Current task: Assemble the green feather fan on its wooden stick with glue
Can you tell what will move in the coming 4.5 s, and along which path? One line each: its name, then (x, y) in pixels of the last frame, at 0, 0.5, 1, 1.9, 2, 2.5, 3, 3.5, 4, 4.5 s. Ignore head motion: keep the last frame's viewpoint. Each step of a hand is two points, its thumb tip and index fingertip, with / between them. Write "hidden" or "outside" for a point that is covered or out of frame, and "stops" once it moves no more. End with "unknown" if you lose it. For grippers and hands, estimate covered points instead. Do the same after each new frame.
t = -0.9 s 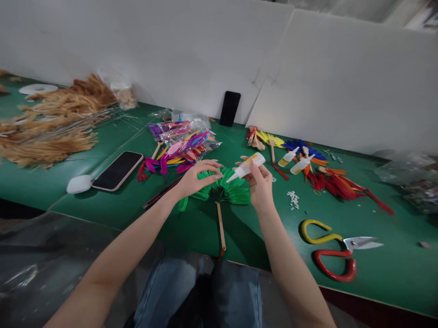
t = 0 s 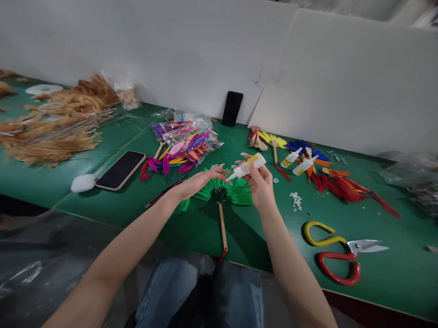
white glue bottle: (249, 166) (249, 166) (249, 166) (253, 163) (256, 162) (268, 161) (267, 159) (266, 161) (269, 158) (272, 161)
left hand: (217, 170)/(230, 184) (214, 167)/(230, 182) (211, 165)/(226, 175) (212, 163)/(225, 171) (215, 167)/(223, 173) (218, 171)/(220, 174) (213, 166)/(215, 167) (213, 166)/(213, 168) (216, 171)/(217, 171) (165, 147)/(161, 145)
right hand: (251, 163)/(243, 154) (250, 165)/(246, 152) (248, 167)/(244, 156) (253, 166)/(251, 155) (258, 164)/(255, 154) (279, 157)/(268, 151) (275, 158)/(273, 151) (275, 158)/(267, 160) (274, 160)/(266, 160) (264, 165)/(266, 165)

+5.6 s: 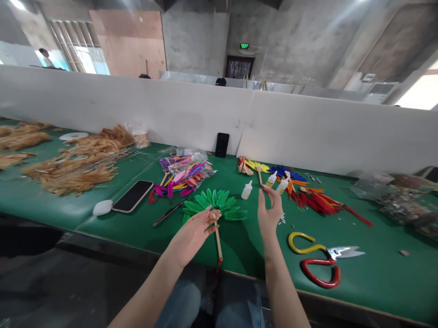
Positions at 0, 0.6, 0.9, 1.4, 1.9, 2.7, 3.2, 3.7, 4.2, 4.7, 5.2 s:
single green feather: (186, 217) (186, 217) (186, 217) (186, 217) (179, 238) (184, 245) hidden hidden hidden hidden hidden
left hand: (210, 210)/(214, 215) (205, 226)/(205, 227) (188, 229)/(187, 226) (161, 229)/(163, 226) (159, 239)/(159, 233) (184, 218)/(178, 203) (195, 188)/(187, 176) (204, 187)/(196, 176) (206, 190)/(199, 179) (193, 184)/(189, 175) (189, 185)/(186, 176)
right hand: (259, 195)/(264, 188) (246, 228)/(246, 219) (237, 232)/(240, 220) (176, 258)/(180, 231) (190, 266)/(178, 253) (198, 265)/(184, 258) (223, 235)/(217, 219) (213, 231)/(218, 206) (209, 233)/(216, 206) (210, 228)/(212, 205) (210, 222)/(209, 205)

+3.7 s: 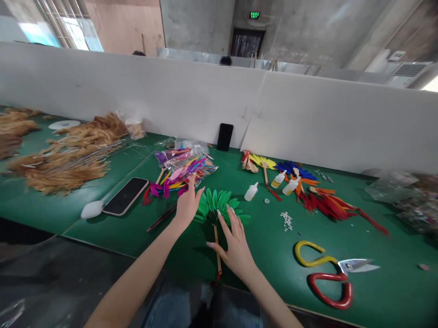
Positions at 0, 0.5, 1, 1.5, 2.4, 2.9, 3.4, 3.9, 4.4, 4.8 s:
left hand: (203, 189)/(195, 176) (205, 191)/(198, 178) (191, 185)/(186, 175) (186, 188)/(183, 177) (206, 199)/(210, 201) (214, 207)/(217, 207) (215, 211)/(217, 210) (215, 208)/(217, 208) (214, 208)/(218, 208) (215, 213)/(220, 212)
right hand: (212, 242)/(218, 213) (208, 243)/(215, 212) (208, 238)/(211, 212) (209, 230)/(208, 211) (238, 230)/(236, 215) (241, 239)/(239, 222) (241, 241)/(241, 225) (248, 244)/(250, 228) (252, 244)/(253, 228) (256, 243)/(257, 227)

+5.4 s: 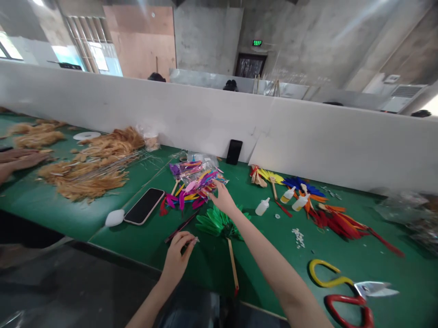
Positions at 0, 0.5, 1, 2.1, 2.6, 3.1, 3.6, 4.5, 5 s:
clear plastic bag of colored feathers: (205, 179) (200, 179) (204, 179) (213, 184) (208, 183) (212, 179) (216, 178) (219, 172) (228, 171)
left hand: (195, 239)/(197, 241) (195, 239)/(196, 243) (187, 222)/(182, 216) (190, 202)/(193, 190) (186, 187)/(184, 177) (197, 187)/(199, 179) unknown
right hand: (210, 192)/(212, 179) (204, 177)/(213, 168) (214, 171)/(218, 171) (229, 186)/(232, 180) (226, 181)/(232, 178) (210, 185)/(221, 173) (212, 185)/(214, 179) (230, 171)/(223, 167) (234, 164)/(230, 166)

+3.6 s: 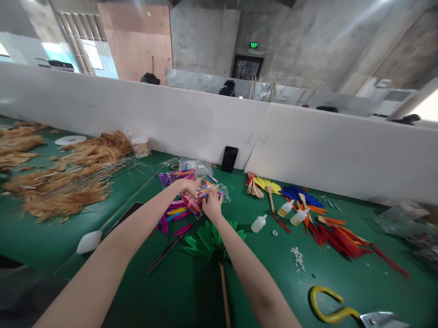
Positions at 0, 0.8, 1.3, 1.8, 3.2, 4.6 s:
clear plastic bag of colored feathers: (209, 192) (211, 187) (221, 187) (224, 194) (227, 200) (223, 195)
right hand: (205, 199)/(207, 191) (224, 184)/(217, 179) (228, 177)/(223, 180) (224, 174)/(223, 173) (240, 183)/(227, 182) (233, 190)/(228, 193)

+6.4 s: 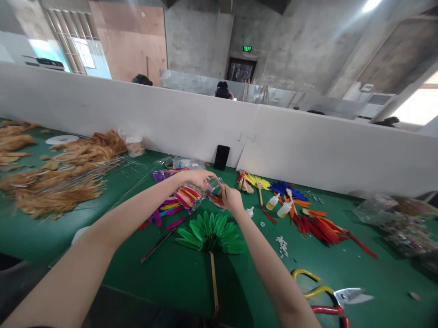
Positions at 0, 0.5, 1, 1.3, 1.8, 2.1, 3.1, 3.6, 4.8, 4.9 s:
single green feather: hidden hidden hidden hidden hidden hidden (186, 162) (200, 175) (256, 263) (257, 262)
clear plastic bag of colored feathers: (214, 192) (213, 192) (211, 196) (210, 195) (210, 195) (209, 193) (203, 187) (192, 198) stops
left hand: (204, 190)/(218, 182) (199, 182)/(212, 171) (200, 186)/(212, 175) (198, 192)/(210, 182) (197, 189)/(209, 184) (193, 183)/(202, 180) (164, 158)/(171, 154) (180, 191)/(185, 181) (194, 271)/(193, 259) (195, 273)/(194, 262)
right hand: (220, 187)/(220, 192) (222, 185)/(217, 188) (220, 185)/(212, 191) (219, 185)/(212, 191) (218, 184)/(212, 190) (219, 184)/(213, 190) (215, 183)/(213, 185) (200, 187)/(195, 181) (246, 266)/(236, 267) (245, 267)/(236, 267)

